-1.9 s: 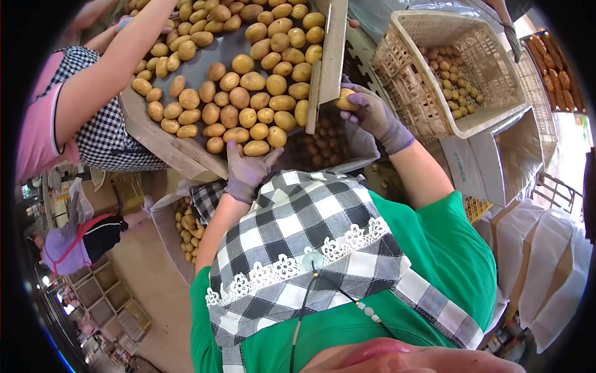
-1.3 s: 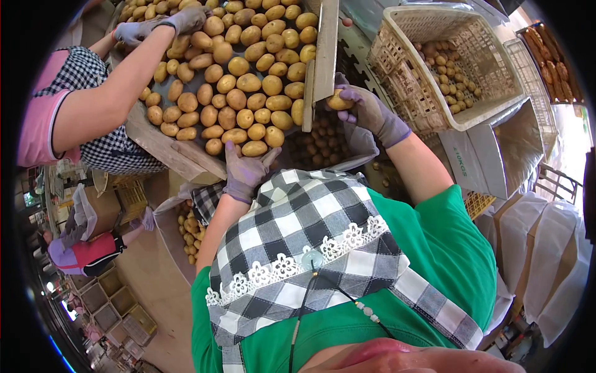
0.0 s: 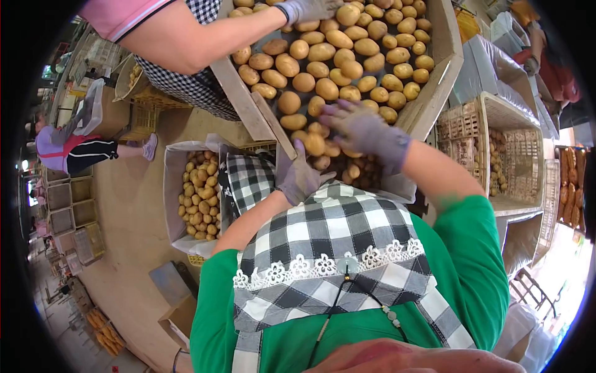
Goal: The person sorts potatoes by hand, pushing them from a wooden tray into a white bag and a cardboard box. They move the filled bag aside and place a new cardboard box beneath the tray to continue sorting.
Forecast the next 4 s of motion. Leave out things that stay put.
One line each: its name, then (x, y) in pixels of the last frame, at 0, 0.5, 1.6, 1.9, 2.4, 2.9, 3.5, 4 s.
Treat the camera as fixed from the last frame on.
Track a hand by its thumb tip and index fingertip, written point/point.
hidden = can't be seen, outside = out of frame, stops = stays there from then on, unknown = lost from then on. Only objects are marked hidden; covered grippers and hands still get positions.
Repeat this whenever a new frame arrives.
pile of loose potatoes: (335, 82) (334, 82) (324, 83) (326, 85) (323, 84) (322, 84) (337, 87) (343, 74)
left hand: (295, 138)/(323, 143) (299, 141)/(321, 142) (298, 139)/(326, 142) (311, 154)/(317, 150) (303, 127)/(335, 146) (299, 130)/(322, 146) (302, 136)/(318, 146) (315, 149)/(321, 145)
right hand: (338, 132)/(327, 109) (295, 143)/(289, 114) (291, 130)/(294, 95) (307, 136)/(294, 117) (342, 96)/(349, 78) (336, 109)/(334, 89) (331, 135)/(331, 117) (457, 45)/(467, 31)

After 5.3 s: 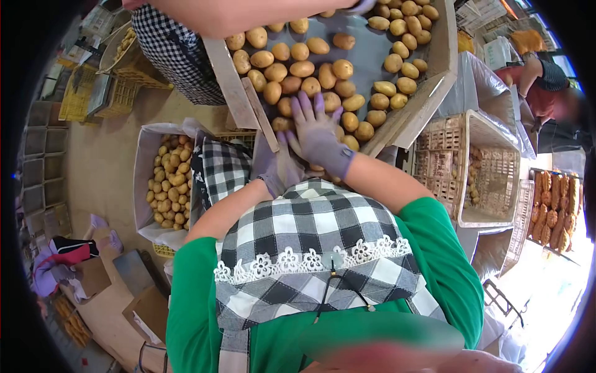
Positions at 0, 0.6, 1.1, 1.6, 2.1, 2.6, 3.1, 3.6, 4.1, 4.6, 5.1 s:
pile of loose potatoes: (317, 89) (327, 91) (315, 96) (323, 87) (320, 93) (321, 94) (333, 99) (321, 94) (315, 92) (320, 99) (328, 91)
left hand: (279, 130)/(311, 137) (277, 129)/(302, 137) (275, 128)/(315, 134) (274, 129)/(306, 142) (277, 129)/(302, 138) (284, 128)/(311, 143) (283, 122)/(316, 142) (285, 133)/(300, 137) (289, 119)/(320, 130) (292, 115)/(316, 123) (286, 130)/(307, 146)
right hand: (295, 132)/(299, 103) (329, 133)/(326, 110) (313, 122)/(312, 102) (339, 138)/(339, 118) (295, 101)/(298, 70) (338, 116)/(340, 108) (469, 74)/(478, 67) (303, 147)/(293, 120) (322, 118)/(319, 101) (333, 134)/(338, 122) (341, 154)/(340, 135)

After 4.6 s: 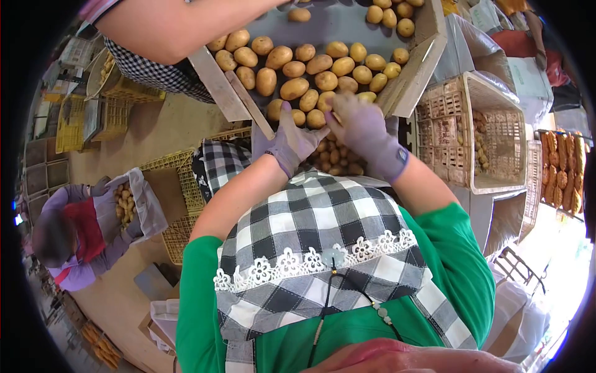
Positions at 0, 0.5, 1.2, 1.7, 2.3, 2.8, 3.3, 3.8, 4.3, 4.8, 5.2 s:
pile of loose potatoes: (309, 79) (316, 71) (321, 51) (330, 72) (309, 75) (305, 78) (322, 69) (333, 58) (317, 61) (318, 60) (306, 61)
left hand: (282, 101)/(310, 106) (279, 117)/(305, 131) (280, 115)/(305, 127) (285, 98)/(323, 121) (276, 117)/(311, 125) (272, 116)/(306, 132) (272, 117)/(307, 128) (283, 117)/(303, 126) (267, 118)/(302, 126) (272, 116)/(301, 119) (269, 116)/(297, 126)
right hand: (328, 113)/(331, 100) (341, 134)/(336, 114) (304, 65)/(292, 50) (491, 97)/(507, 98) (318, 128)/(301, 106) (358, 78)/(356, 58) (301, 117)/(293, 101) (371, 19)/(394, 16) (334, 101)/(326, 82) (304, 108)/(302, 92) (373, 39)/(370, 30)

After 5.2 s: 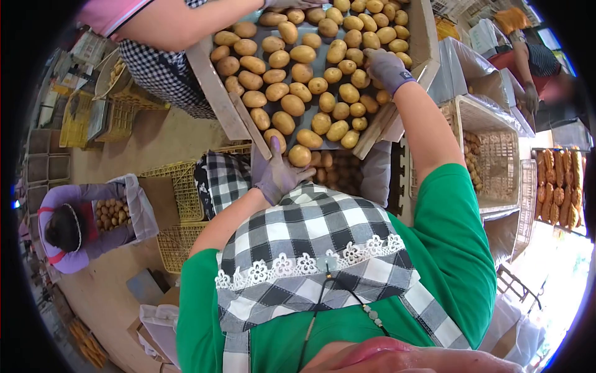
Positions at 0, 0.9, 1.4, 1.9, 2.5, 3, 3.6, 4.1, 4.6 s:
pile of loose potatoes: (307, 84) (321, 62) (324, 92) (312, 86) (319, 85) (308, 80) (321, 92) (308, 99) (301, 98)
left hand: (270, 136)/(295, 146) (274, 138)/(289, 147) (270, 138)/(304, 147) (286, 157)/(288, 152) (290, 159)/(302, 149) (273, 139)/(303, 147) (267, 139)/(295, 144) (291, 155)/(298, 149) (280, 137)/(302, 148)
right hand: (370, 66)/(368, 57) (265, 88)/(266, 78) (485, 124)/(499, 120) (299, 96)/(304, 72) (310, 148)/(305, 128) (290, 128)/(294, 102) (342, 74)/(355, 48) (274, 139)/(263, 118) (303, 101)/(299, 87)

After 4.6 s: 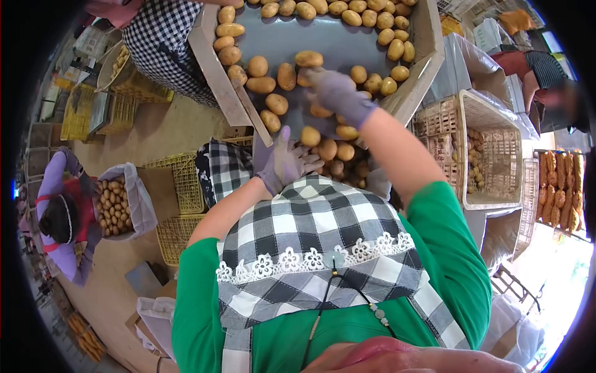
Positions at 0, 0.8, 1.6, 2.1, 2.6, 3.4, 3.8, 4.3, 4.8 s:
pile of loose potatoes: (307, 84) (338, 51) (338, 51) (338, 51) (335, 62) (319, 70) (342, 73) (352, 74) (352, 81)
small yellow potato: hidden hidden (342, 26) (514, 65) hidden hidden hidden hidden hidden
left hand: (285, 125)/(307, 137) (290, 111)/(319, 128) (293, 115)/(326, 135) (284, 112)/(318, 135) (269, 130)/(301, 136) (273, 125)/(295, 130) (291, 135)/(299, 136) (279, 125)/(301, 128) (288, 131)/(306, 135)
right hand: (308, 89)/(305, 75) (372, 87)/(378, 72) (337, 35)/(346, 21) (468, 44)/(486, 39) (287, 123)/(273, 96) (304, 117)/(302, 103) (306, 131)/(293, 115) (284, 131)/(286, 104) (303, 132)/(298, 110)

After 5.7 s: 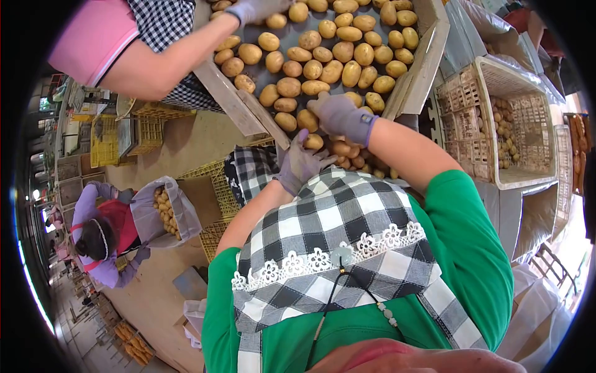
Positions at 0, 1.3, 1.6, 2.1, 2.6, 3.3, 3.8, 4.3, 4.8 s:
pile of loose potatoes: (321, 73) (320, 66) (329, 57) (325, 54) (325, 54) (328, 46) (323, 55) (325, 51) (314, 49)
left hand: (302, 127)/(324, 134) (305, 118)/(326, 131) (299, 123)/(324, 136) (293, 124)/(327, 134) (290, 125)/(324, 138) (289, 125)/(313, 136) (287, 126)/(326, 136) (288, 124)/(325, 131) (296, 128)/(325, 133)
right hand: (323, 121)/(313, 106) (377, 49)/(381, 28) (304, 61)/(298, 48) (290, 68)/(272, 49) (365, 22)/(358, 1) (311, 93)/(296, 80) (315, 113)/(310, 98) (418, 25)/(419, 8) (335, 101)/(327, 82)

